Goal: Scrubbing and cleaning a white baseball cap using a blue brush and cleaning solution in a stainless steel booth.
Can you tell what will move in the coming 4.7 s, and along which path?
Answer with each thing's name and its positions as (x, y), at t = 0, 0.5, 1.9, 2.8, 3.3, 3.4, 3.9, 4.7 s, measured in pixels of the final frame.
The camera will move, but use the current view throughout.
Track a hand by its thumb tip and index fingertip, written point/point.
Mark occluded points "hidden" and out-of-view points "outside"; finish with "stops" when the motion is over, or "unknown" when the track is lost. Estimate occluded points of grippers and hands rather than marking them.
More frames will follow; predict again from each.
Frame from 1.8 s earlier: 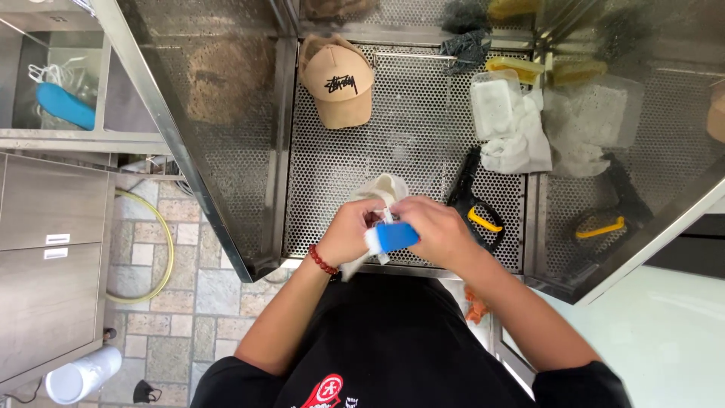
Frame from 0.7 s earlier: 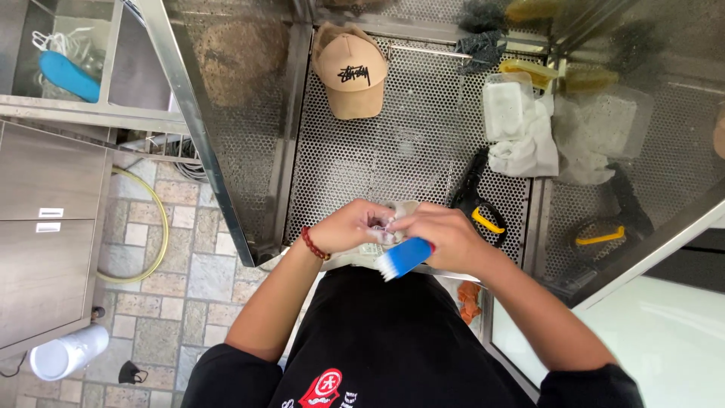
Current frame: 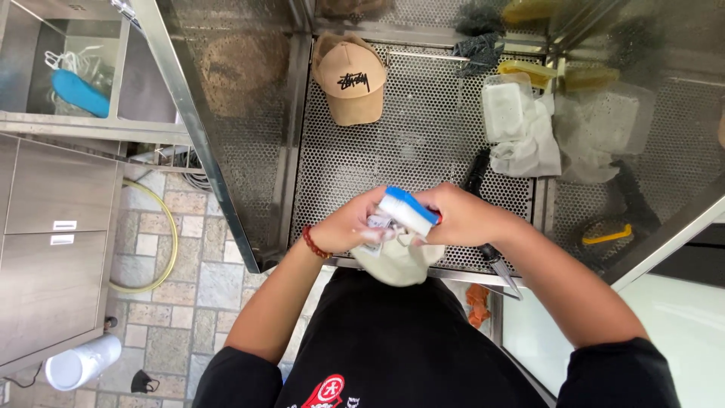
white baseball cap: (397, 255) (379, 240) (383, 224) (390, 211) (397, 213) (394, 214) (417, 226) (401, 187)
blue scrub brush with red handle: (408, 211) (438, 177) (469, 172) (481, 158) (489, 145) (488, 145) (421, 159) (501, 114)
left hand: (390, 237)/(407, 204) (383, 245)/(392, 222) (356, 230)/(367, 211) (363, 227)/(368, 214) (359, 227)/(362, 222) (356, 226)/(358, 221) (414, 215)/(419, 192) (390, 172)/(395, 176)
right hand: (415, 247)/(403, 222) (425, 234)/(420, 220) (439, 211)/(439, 201) (444, 190)/(442, 187) (449, 175)/(452, 174) (448, 176)/(453, 177) (409, 196)/(404, 187) (506, 128)/(516, 115)

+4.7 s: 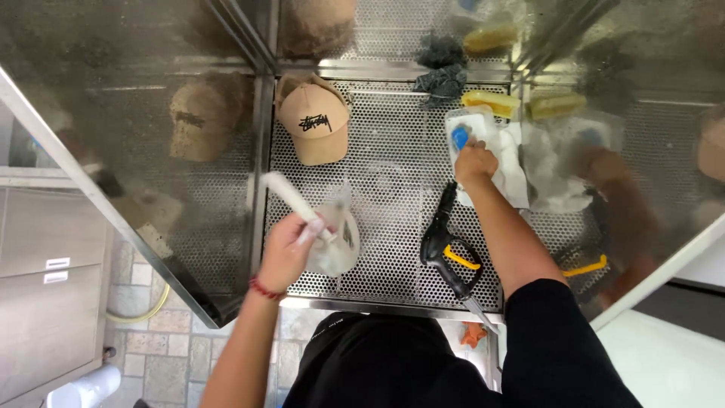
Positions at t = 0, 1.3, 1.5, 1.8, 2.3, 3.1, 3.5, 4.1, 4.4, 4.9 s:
white baseball cap: (333, 238) (358, 250) (355, 244) (354, 239) (336, 222) (331, 223) (329, 223) (337, 235) stops
blue scrub brush with red handle: (461, 138) (369, 244) (348, 237) (344, 233) (335, 231) (333, 237) (345, 231) (356, 241) (352, 247) (380, 229)
left hand: (319, 224)/(327, 227) (327, 216)/(350, 208) (326, 218)/(347, 204) (320, 216)/(344, 202) (322, 221)/(343, 208) (298, 227)/(340, 210) (311, 226)/(347, 212) (332, 230)/(338, 213) (324, 220)/(333, 202) (302, 217)/(312, 206)
right hand: (466, 153)/(476, 140) (371, 256)/(376, 229) (360, 255)/(364, 231) (356, 253)/(361, 229) (343, 250)/(349, 226) (340, 255)/(347, 231) (347, 248)/(357, 221) (355, 260)/(367, 233) (355, 260)/(363, 237) (373, 251)/(390, 236)

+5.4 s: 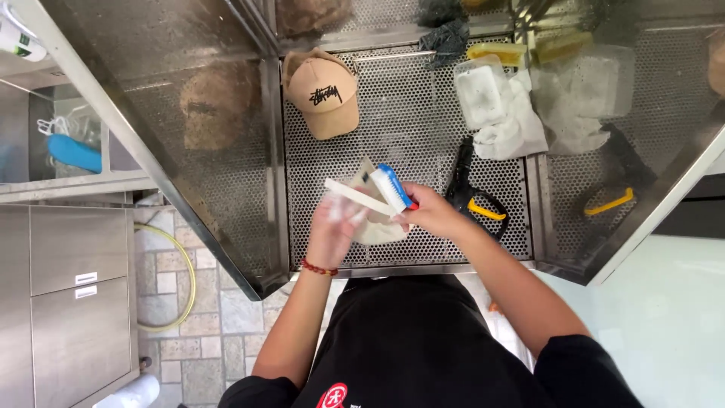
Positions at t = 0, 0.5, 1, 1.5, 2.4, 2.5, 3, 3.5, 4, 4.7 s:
white baseball cap: (376, 210) (392, 224) (391, 232) (394, 216) (388, 220) (390, 225) (390, 230) (389, 228) (377, 229) (411, 168)
blue scrub brush with red handle: (390, 188) (398, 192) (361, 195) (383, 202) (373, 194) (383, 203) (364, 195) (399, 214) (397, 197) (413, 198)
left hand: (342, 205)/(352, 193) (365, 196)/(373, 192) (326, 195)/(377, 179) (339, 195)/(369, 185) (317, 200)/(363, 192) (323, 198)/(368, 183) (374, 215)/(386, 207) (359, 209)/(372, 188) (346, 198)/(350, 187) (340, 233)/(332, 232)
right hand: (394, 218)/(389, 202) (401, 215)/(401, 182) (384, 212)/(377, 182) (389, 218)/(386, 188) (382, 214)/(382, 186) (386, 216)/(387, 187) (386, 215)/(382, 185) (406, 226)/(410, 201) (397, 224)/(399, 205) (395, 219)/(392, 204)

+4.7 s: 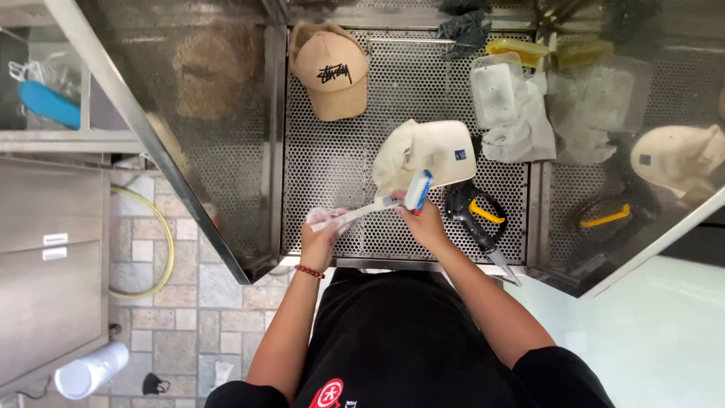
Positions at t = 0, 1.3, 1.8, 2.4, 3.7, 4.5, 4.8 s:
white baseball cap: (419, 159) (407, 169) (409, 165) (392, 169) stops
blue scrub brush with red handle: (418, 190) (502, 75) (365, 193) (337, 214) (320, 212) (345, 215) (350, 220)
left hand: (340, 221)/(332, 219) (303, 209)/(317, 208) (303, 203)/(329, 190) (282, 205)/(326, 192) (296, 200)/(341, 191) (282, 209)/(344, 200) (300, 217)/(345, 208)
right hand: (397, 210)/(396, 195) (505, 84)/(517, 92) (387, 202)/(376, 181) (346, 223)/(338, 200) (340, 220)/(335, 201) (356, 229)/(349, 207) (367, 233)/(358, 211)

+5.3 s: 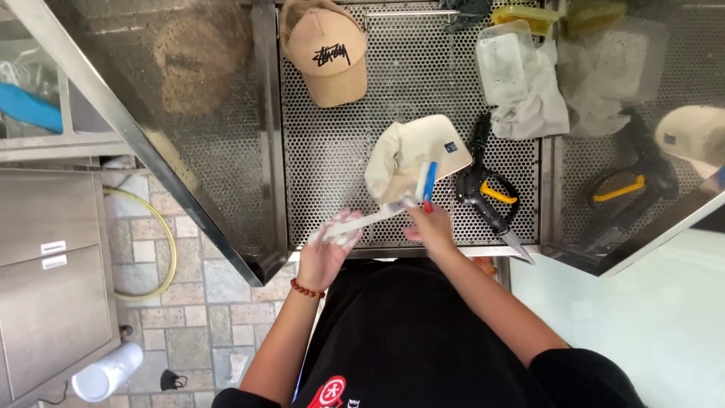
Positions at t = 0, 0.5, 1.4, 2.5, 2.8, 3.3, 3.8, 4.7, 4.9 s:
white baseball cap: (412, 159) (399, 168) (395, 162) (381, 160) (387, 162) (387, 175) (393, 174) (349, 140) (330, 165)
blue scrub brush with red handle: (427, 182) (424, 136) (423, 200) (409, 173) (416, 194) (410, 160) (417, 172) (388, 170) (362, 149)
left hand: (326, 222)/(346, 215) (380, 236)/(383, 213) (402, 165)/(419, 140) (374, 155)/(408, 139) (379, 155)/(403, 141) (414, 248)/(422, 230) (379, 186)/(393, 185) (357, 138)/(367, 120) (349, 152)/(357, 132)
right hand: (410, 204)/(413, 213) (399, 177)/(402, 170) (431, 212)/(438, 186) (417, 199)/(426, 172) (426, 215)/(434, 191) (406, 198)/(407, 199) (405, 211)/(405, 201) (395, 182)/(403, 149) (381, 182)/(385, 150)

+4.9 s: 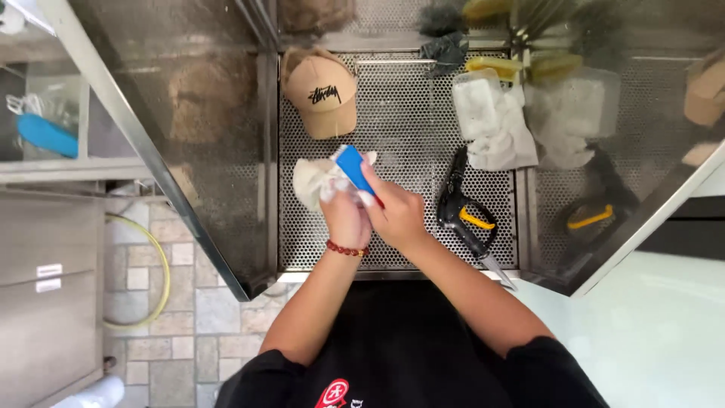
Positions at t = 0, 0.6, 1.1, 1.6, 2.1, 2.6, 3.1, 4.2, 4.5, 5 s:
white baseball cap: (324, 181) (331, 165) (337, 172) (329, 178) (324, 181) (339, 194) (356, 180) (351, 202) (324, 192) (341, 180)
blue scrub brush with red handle: (352, 168) (384, 199) (359, 200) (353, 182) (403, 191) (385, 169) (421, 165) (476, 100) (485, 83) (427, 122)
left hand: (341, 170)/(349, 154) (322, 163)/(327, 146) (326, 170)/(338, 155) (346, 183)/(345, 162) (305, 216)/(315, 202) (298, 234)/(318, 217) (334, 235)/(328, 231) (322, 223)/(338, 191) (335, 233)/(309, 192) (311, 204)/(322, 167)
right hand: (369, 198)/(372, 169) (392, 220)/(395, 195) (370, 216)/(372, 190) (363, 204)/(365, 176) (408, 210)/(411, 196) (373, 189)/(377, 190) (390, 187)/(399, 187) (477, 114)/(488, 111) (488, 93)/(490, 100) (438, 142)/(441, 127)

